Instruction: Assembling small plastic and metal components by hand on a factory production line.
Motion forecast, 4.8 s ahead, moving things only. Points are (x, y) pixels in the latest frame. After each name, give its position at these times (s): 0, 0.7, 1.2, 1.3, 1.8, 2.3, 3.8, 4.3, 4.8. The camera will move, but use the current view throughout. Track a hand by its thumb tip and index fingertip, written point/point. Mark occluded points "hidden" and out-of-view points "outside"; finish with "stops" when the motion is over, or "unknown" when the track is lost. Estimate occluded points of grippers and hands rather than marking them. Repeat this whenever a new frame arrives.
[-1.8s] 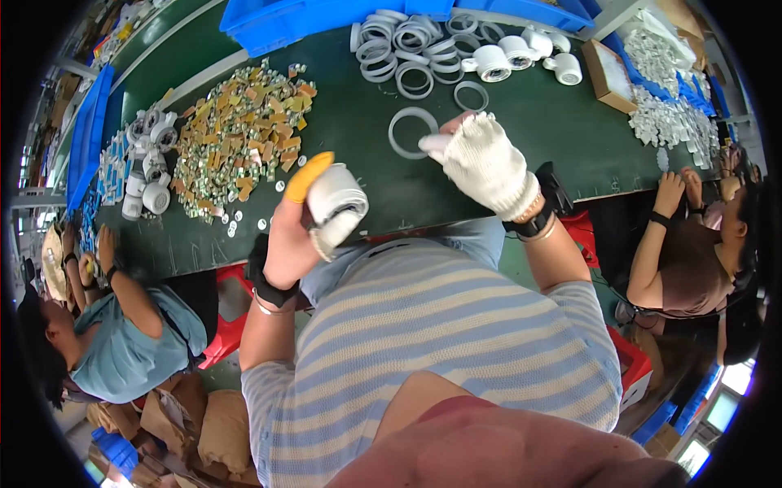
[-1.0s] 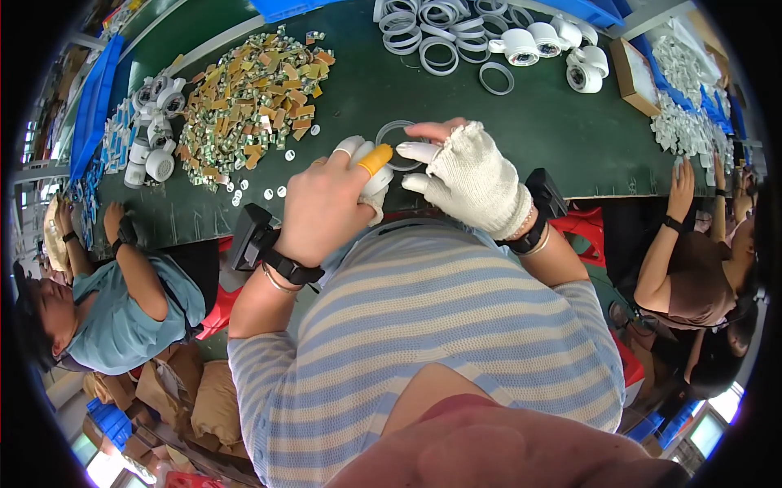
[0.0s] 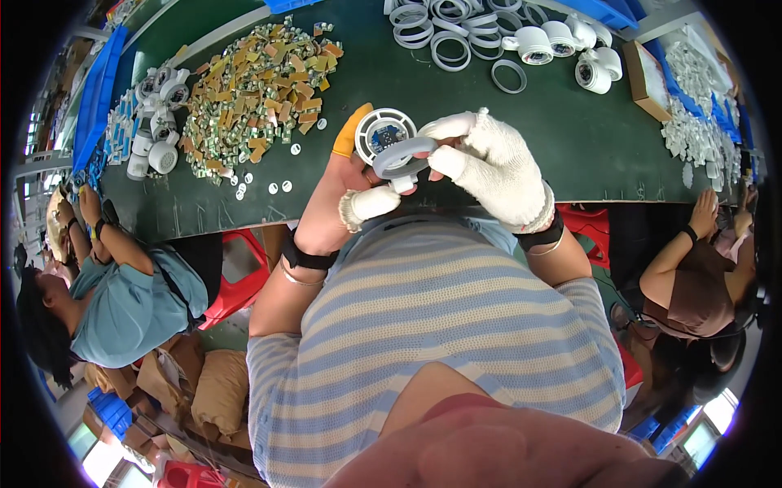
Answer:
white cylindrical plastic housing: (386, 137) (387, 147) (410, 176) (409, 178) (492, 132) (495, 126) (428, 168) (423, 164) (419, 164)
gray plastic ring: (404, 157) (397, 165) (414, 172) (413, 172) (494, 126) (494, 122) hidden hidden hidden
small green circuit board: hidden hidden hidden hidden hidden (310, 121) (394, 175) stops
left hand: (390, 187)/(369, 110) (411, 201)/(370, 114) (427, 210)/(428, 155) (428, 210)/(428, 156) (278, 147)/(268, 147) (304, 144)/(300, 133) (393, 185)/(388, 170) stops
right hand: (437, 159)/(424, 148) (430, 170)/(416, 150) (393, 183)/(398, 139) (393, 178)/(398, 140) (479, 95)/(494, 89) (478, 165)/(478, 151) (417, 178)/(419, 166) (418, 185)/(419, 170) (418, 186)/(422, 174)

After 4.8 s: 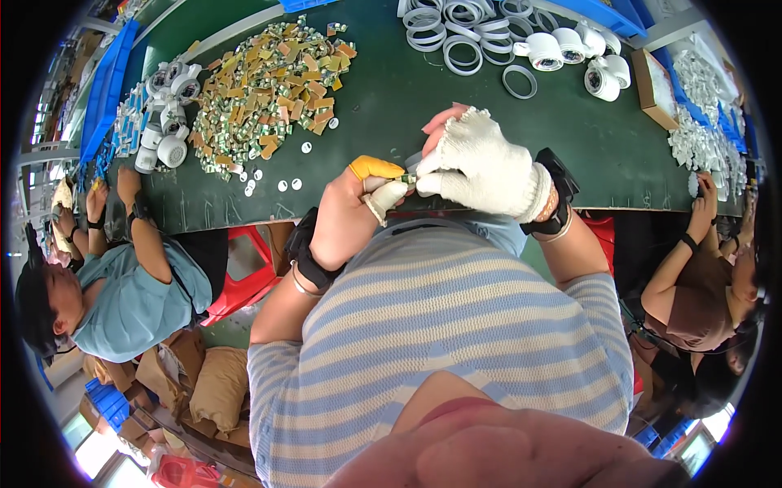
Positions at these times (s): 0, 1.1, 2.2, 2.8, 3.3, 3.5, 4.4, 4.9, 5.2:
white cylindrical plastic housing: (430, 163) (421, 170) (645, 128) (636, 122) stops
white cylindrical plastic housing: hidden hidden hidden (416, 166) (402, 170) (409, 174) (408, 147) (424, 183) (497, 141)
gray plastic ring: (519, 82) (519, 82) (519, 82) (519, 82) (447, 158) (444, 145) (419, 163) (431, 173) (501, 133)
left hand: (402, 188)/(398, 175) (399, 196)/(393, 183) (249, 129)/(216, 99) (426, 191)/(411, 123) (402, 197)/(410, 151) (415, 196)/(419, 152) (425, 198)/(389, 113) (447, 219)/(449, 156) (351, 139)/(332, 115)
right hand: (427, 186)/(432, 175) (422, 190)/(423, 177) (594, 79)/(608, 79) (487, 127)/(494, 99) (477, 175)/(474, 168) (464, 174)/(461, 161) (451, 165)/(441, 154) (421, 178)/(425, 138) (484, 106)/(489, 102)

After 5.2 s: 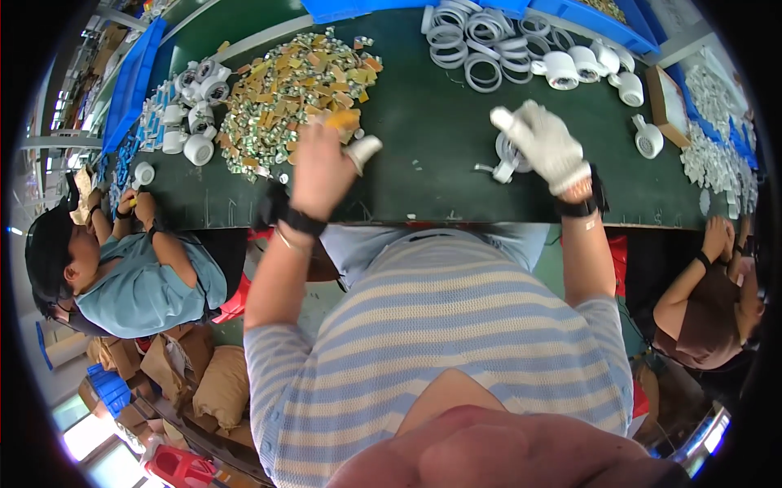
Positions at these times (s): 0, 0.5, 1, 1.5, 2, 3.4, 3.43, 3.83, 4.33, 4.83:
white cylindrical plastic housing: (511, 156) (510, 138) (472, 199) (469, 201) (474, 186) (477, 198) (477, 198) (475, 192) (461, 180) (148, 145)
gray plastic ring: (514, 149) (513, 133) hidden hidden hidden hidden hidden hidden hidden hidden
small green circuit board: hidden (372, 134) (434, 170) (432, 180) (438, 180) (444, 190) (444, 190) (443, 188) (435, 186) hidden
left hand: (372, 151)/(354, 128) (358, 131)/(367, 114) (420, 173)/(425, 155) (436, 199)/(439, 166) (436, 190)/(436, 168) (434, 199)/(435, 179) (435, 201)/(436, 180) (436, 199)/(435, 182) (431, 194)/(427, 184) (158, 142)/(148, 138)
right hand: (498, 123)/(503, 119) (490, 164)/(493, 156) (459, 176)/(461, 169) (456, 183)/(461, 178) (457, 180)/(461, 177) (461, 194)/(466, 188) (461, 194)/(467, 189) (458, 198)/(465, 192) (450, 191)/(451, 182) (498, 177)/(495, 159)

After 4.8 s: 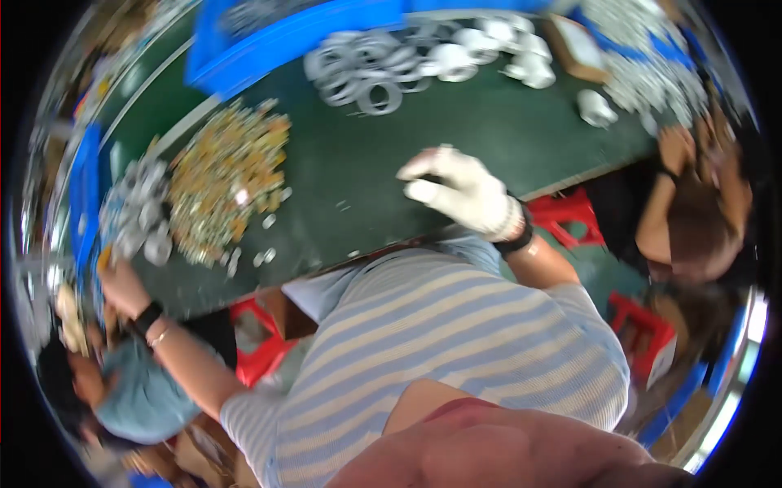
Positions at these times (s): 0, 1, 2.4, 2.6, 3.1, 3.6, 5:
white cylindrical plastic housing: hidden (326, 210) (328, 222) (323, 208) (333, 203) (334, 206) (409, 160)
gray plastic ring: (379, 96) (379, 96) (346, 198) (355, 181) (345, 217) (345, 225) (410, 153)
left hand: (119, 253)/(109, 252) (323, 215)/(310, 179) (324, 256)/(331, 215) (332, 230)/(313, 180) (366, 248)/(309, 180) (367, 252)/(309, 183) (272, 206)/(258, 210)
right hand: (415, 193)/(409, 177) (355, 161)/(355, 134) (380, 211)/(367, 192) (375, 213)/(368, 193) (368, 214)/(359, 203) (367, 223)/(359, 205) (408, 194)/(406, 180)

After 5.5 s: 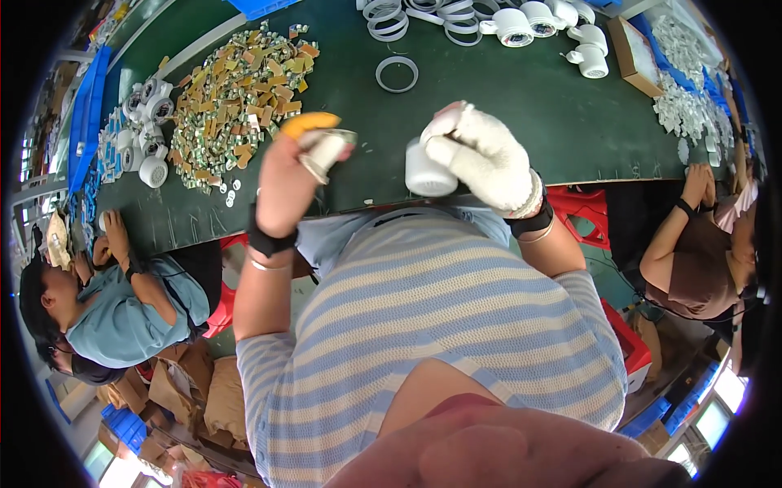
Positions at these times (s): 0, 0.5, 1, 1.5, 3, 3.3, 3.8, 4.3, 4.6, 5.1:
white cylindrical plastic housing: (429, 168) (437, 164) (435, 166) (416, 159) hidden hidden hidden hidden hidden hidden
white cylindrical plastic housing: hidden hidden hidden hidden (337, 157) (366, 176) (365, 132) (373, 139) (375, 142) (374, 147)
gray plastic ring: (396, 74) (396, 74) (396, 74) (396, 74) (402, 71) (397, 125) (391, 159) (385, 160) stops
small green circuit board: (341, 137) (399, 170) (403, 178) (388, 173) hidden hidden hidden hidden hidden hidden
left hand: (333, 142)/(329, 122) (392, 183)/(389, 167) (398, 187)/(393, 171) (387, 182)/(382, 169) (339, 169)/(334, 129) (365, 197)/(366, 149) (344, 160)/(352, 110) (396, 197)/(351, 111) (398, 197)/(352, 113) (399, 201)/(353, 118)
right hand: (437, 148)/(433, 142) (422, 175)/(425, 168) (423, 173)/(429, 171) (407, 178)/(408, 167) (419, 90)/(414, 70) (416, 166)/(404, 153) (427, 163)/(407, 147) (418, 166)/(397, 148) stops

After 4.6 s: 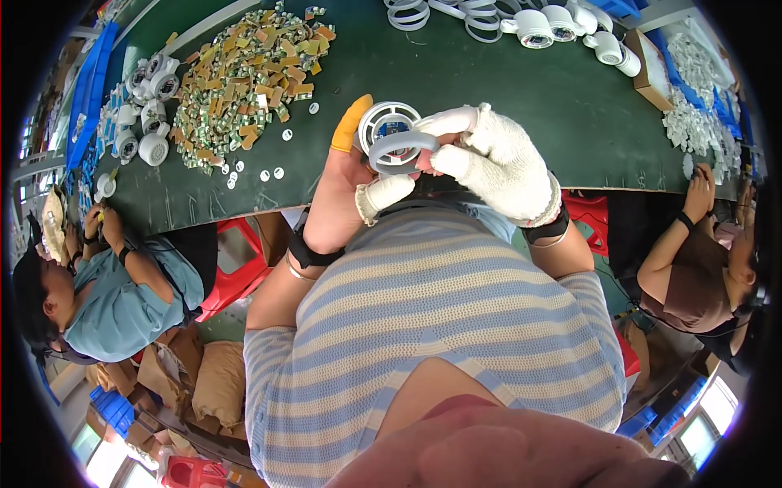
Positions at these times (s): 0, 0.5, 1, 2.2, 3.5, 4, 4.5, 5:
white cylindrical plastic housing: (391, 131) (390, 135) (390, 138) (464, 110) (443, 160) (443, 153) (436, 150) (436, 154)
gray plastic ring: (403, 151) (403, 156) (400, 156) (465, 103) hidden hidden hidden hidden
small green circuit board: hidden hidden hidden (316, 95) (412, 155) (410, 156) (409, 164) (412, 165)
left hand: (412, 189)/(369, 100) (413, 193)/(369, 105) (411, 191)/(371, 107) (311, 94)/(310, 83) (406, 163)/(404, 147) (410, 167)/(406, 157) (404, 174)/(397, 163) (410, 174)/(404, 163)
right hand: (437, 160)/(418, 138) (437, 163)/(416, 141) (432, 163)/(417, 138) (445, 147)/(445, 130) (434, 161)/(437, 153) (431, 161)/(433, 154) (427, 171)/(431, 163) (425, 169)/(432, 159)

